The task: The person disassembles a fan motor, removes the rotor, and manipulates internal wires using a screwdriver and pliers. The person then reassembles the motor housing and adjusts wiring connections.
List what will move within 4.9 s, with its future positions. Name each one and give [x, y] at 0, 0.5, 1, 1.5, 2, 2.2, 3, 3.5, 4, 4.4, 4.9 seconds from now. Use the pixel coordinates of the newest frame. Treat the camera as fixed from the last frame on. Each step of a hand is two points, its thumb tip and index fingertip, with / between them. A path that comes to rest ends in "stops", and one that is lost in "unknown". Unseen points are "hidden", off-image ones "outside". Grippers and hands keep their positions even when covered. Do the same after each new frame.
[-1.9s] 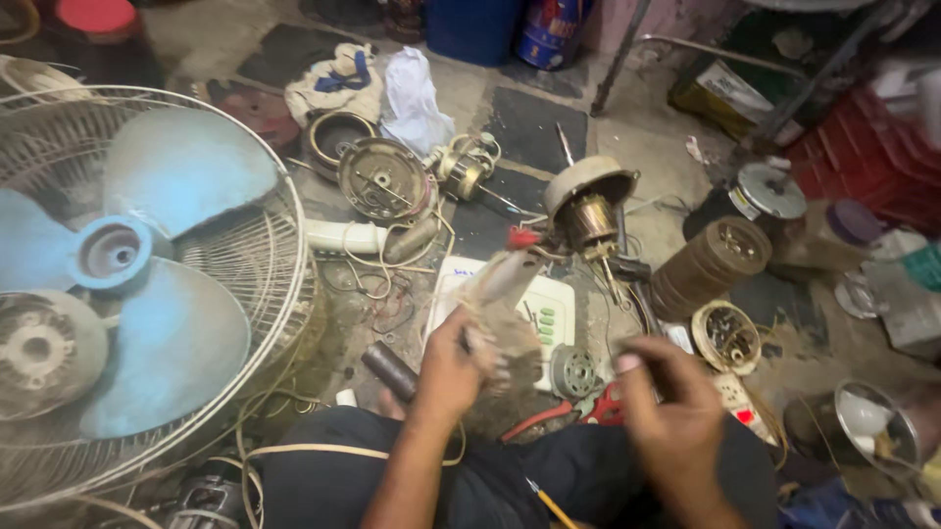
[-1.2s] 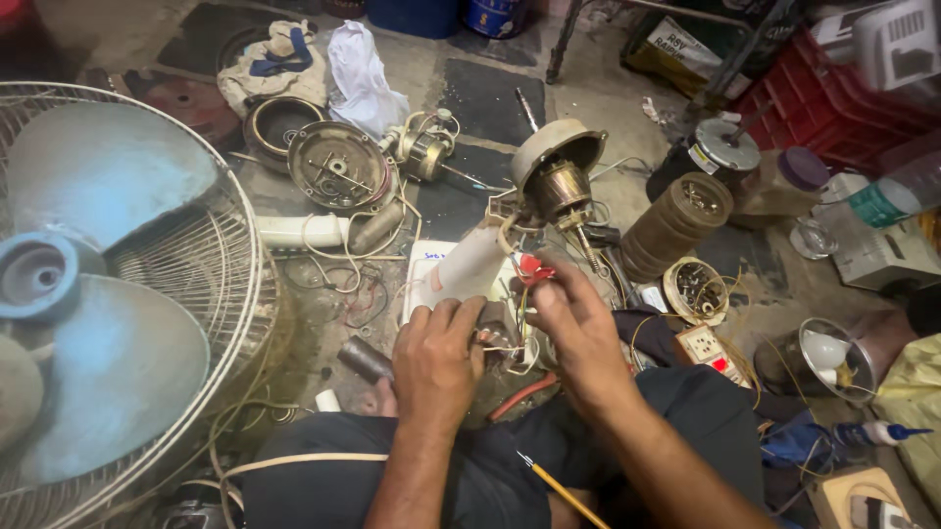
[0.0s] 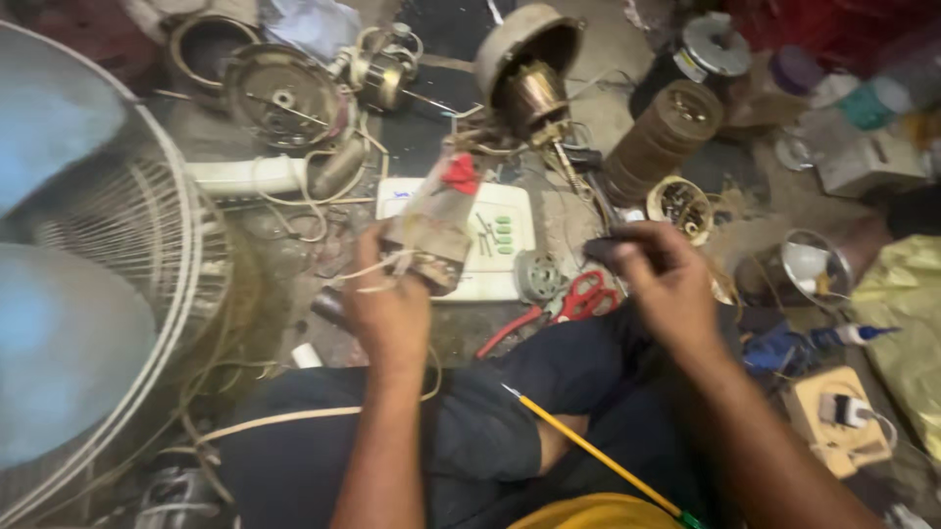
metal motor stator: [428, 247] [411, 269] [406, 259] [431, 267] [438, 251] [402, 257] [434, 267] [430, 287] [421, 309] [410, 311] [411, 302]
bunch of thin motor wires: [426, 206] [352, 233] [365, 219] [401, 204] [445, 185] [436, 191] [406, 211] [429, 227] [450, 249] stops
red-handled scissors: [582, 300] [582, 300] [568, 289] [554, 298] [617, 254] [614, 276] [586, 318] [604, 319] [609, 254] [578, 213] [550, 403]
piece of red insulating tape: [460, 173] [367, 201] [380, 186] [439, 183] [480, 152] [468, 168] [449, 164] [466, 177] [475, 212] [482, 216] [474, 210]
left hand: [401, 266]/[386, 224] [409, 267]/[393, 249] [394, 267]/[395, 259] [402, 259]/[394, 235] [424, 235]/[396, 231] [387, 242]/[369, 227] [385, 232]/[398, 220] [422, 248]/[420, 230] [427, 294]/[423, 274] [387, 306]/[400, 279] [387, 292]/[392, 262]
right hand: [625, 250]/[621, 234] [692, 292]/[699, 275] [594, 292]/[584, 278] [569, 293]/[564, 272] [594, 273]/[602, 255] [625, 304]/[633, 291] [593, 361]/[597, 346] [605, 358]/[613, 341] [623, 288]/[588, 245] [601, 242]/[577, 203] [590, 384]/[588, 358]

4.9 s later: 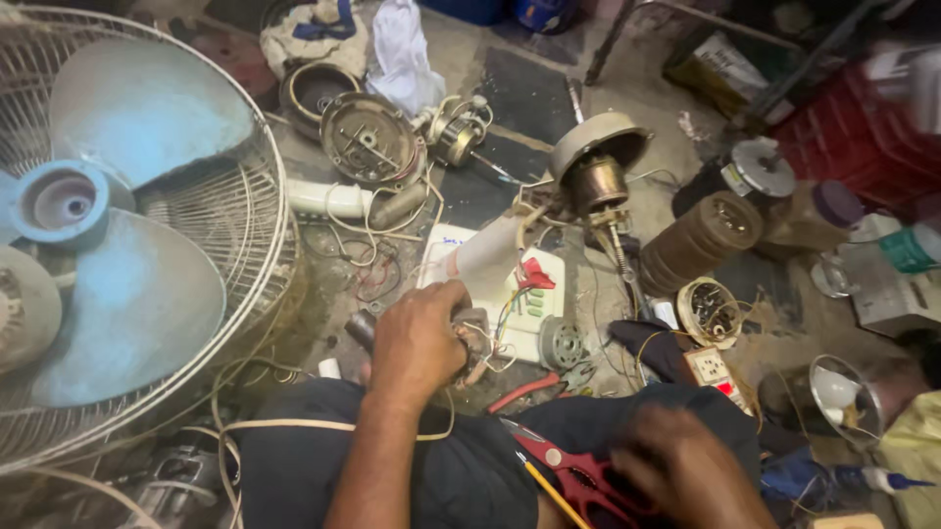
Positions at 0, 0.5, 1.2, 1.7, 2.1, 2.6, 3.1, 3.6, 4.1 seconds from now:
metal motor stator: [470, 341] [471, 344] [456, 337] [460, 331] [459, 330] [461, 330] [463, 337] [472, 350] [490, 345]
bunch of thin motor wires: [510, 304] [518, 298] [483, 272] [511, 278] [500, 279] [510, 286] [495, 280] [495, 279] [512, 275]
piece of red insulating tape: [535, 275] [546, 270] [499, 368] [465, 436] stops
left hand: [452, 327]/[463, 301] [465, 329]/[469, 309] [441, 314]/[435, 294] [446, 313]/[437, 295] [440, 319]/[436, 296] [442, 316]/[437, 292] [444, 322]/[441, 296] [456, 339]/[470, 310] [483, 331]/[504, 290]
right hand: [618, 465]/[619, 439] [559, 279]/[558, 271] [575, 327]/[576, 299] [568, 245]/[565, 252] [662, 284]/[661, 255] [555, 282]/[561, 288] [579, 334]/[569, 307] [502, 239]/[489, 249] [529, 227]/[516, 241]

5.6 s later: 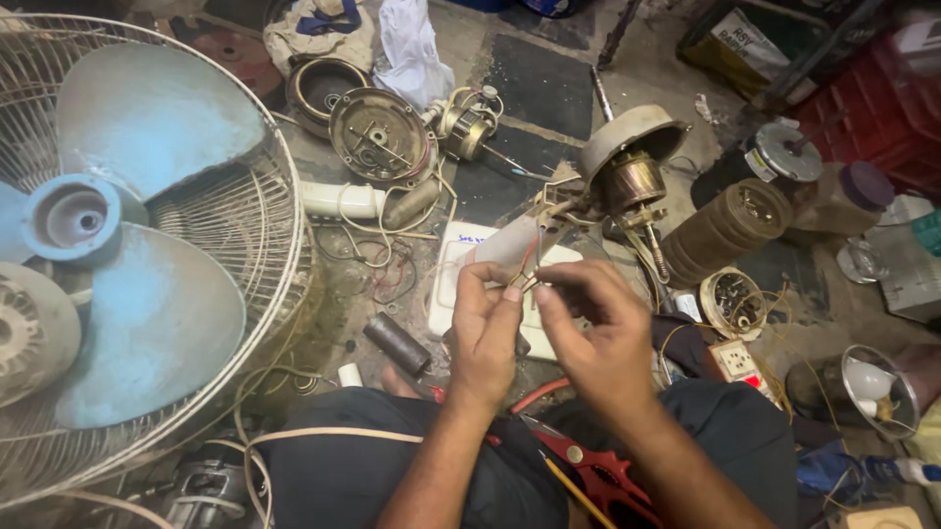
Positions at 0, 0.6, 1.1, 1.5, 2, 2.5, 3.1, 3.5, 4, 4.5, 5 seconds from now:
bunch of thin motor wires: [526, 279] [531, 290] [541, 288] [544, 289] [548, 293] [548, 286] [548, 289] [537, 288] [545, 293] [538, 280] [535, 290]
left hand: [511, 295]/[509, 280] [519, 293]/[517, 292] [533, 297]/[532, 297] [532, 297]/[534, 301] [535, 298]/[537, 302] [540, 305]/[540, 299] [536, 302]/[536, 297] [519, 294]/[524, 295] [538, 307]/[531, 297] [527, 298]/[523, 295] [513, 289]/[512, 284]
right hand: [542, 291]/[549, 275] [542, 294]/[542, 290] [557, 299]/[553, 288] [559, 295]/[556, 307] [561, 301]/[566, 294] [555, 297]/[567, 283] [564, 303]/[559, 297] [580, 306]/[579, 293] [563, 309]/[565, 304] [549, 270]/[544, 272] [563, 275]/[551, 280]

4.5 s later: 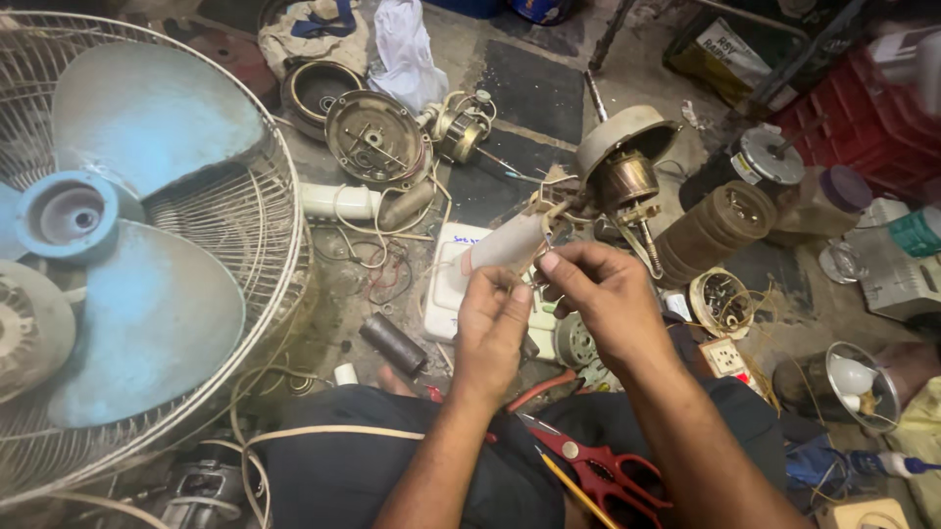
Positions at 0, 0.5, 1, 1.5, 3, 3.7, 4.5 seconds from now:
left hand: [524, 289]/[520, 286] [511, 281]/[509, 276] [514, 283]/[514, 278] [514, 283]/[515, 280] [505, 299]/[517, 283] stops
right hand: [546, 261]/[541, 264] [560, 267]/[547, 272] [558, 274]/[546, 270] [562, 272]/[552, 271] [572, 280]/[563, 270] [562, 284]/[560, 279] [565, 286]/[562, 281]

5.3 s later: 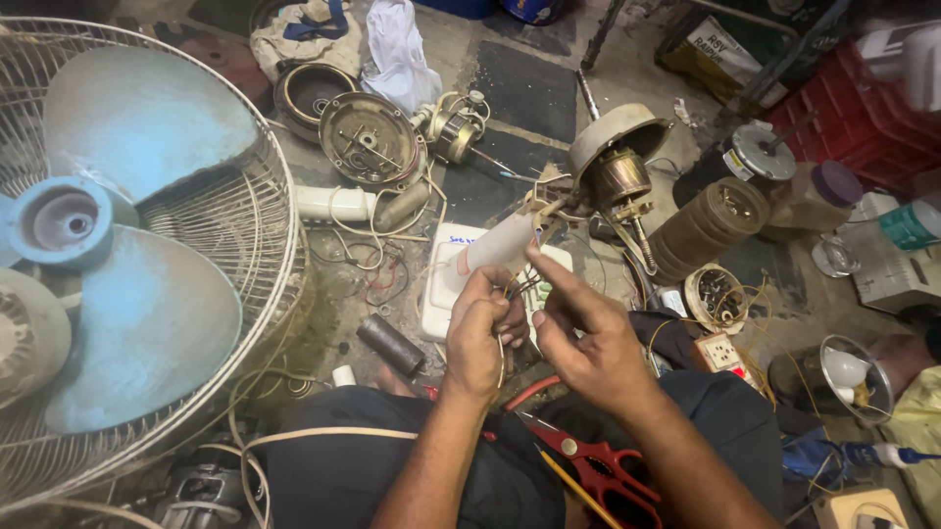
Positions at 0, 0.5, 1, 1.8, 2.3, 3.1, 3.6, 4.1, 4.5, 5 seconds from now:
metal motor stator: hidden hidden [526, 364] [521, 377] [542, 351] hidden hidden hidden hidden hidden
bunch of thin motor wires: [523, 284] [521, 281] [521, 281] [532, 282] [541, 267] [537, 269] [540, 270] [541, 271] [532, 263] [531, 274]
left hand: [498, 302]/[511, 283] [489, 292]/[504, 284] [477, 289]/[504, 280] [516, 296]/[522, 278] [529, 291]/[521, 283] [521, 285]/[514, 279] [526, 288]/[518, 280] [526, 290]/[519, 283] [519, 284]/[513, 278] [518, 289]/[508, 283]
right hand: [540, 318]/[538, 252] [543, 333]/[536, 295] [505, 380]/[519, 320] [515, 380]/[522, 328] [526, 366]/[534, 300] [626, 316]/[619, 259] [562, 333]/[564, 285] [567, 327]/[578, 265] [612, 341]/[616, 303] [594, 324]/[598, 289]

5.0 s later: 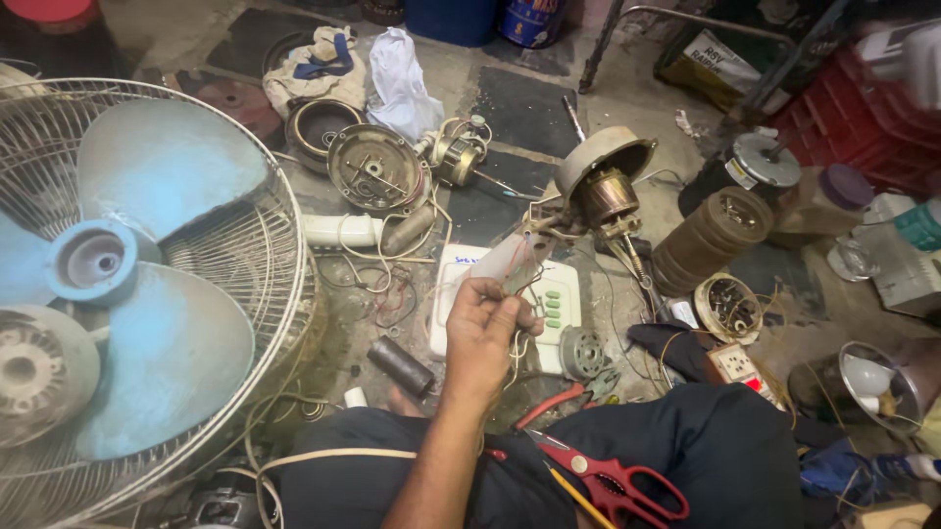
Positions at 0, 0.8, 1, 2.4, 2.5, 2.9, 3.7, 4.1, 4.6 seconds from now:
right hand: [589, 328]/[591, 294] [568, 325]/[568, 298] [570, 311]/[575, 282] [564, 287]/[572, 267] [562, 287]/[569, 259] [561, 278]/[562, 269] [559, 282]/[558, 269] [559, 288]/[559, 266] [559, 290]/[560, 266]

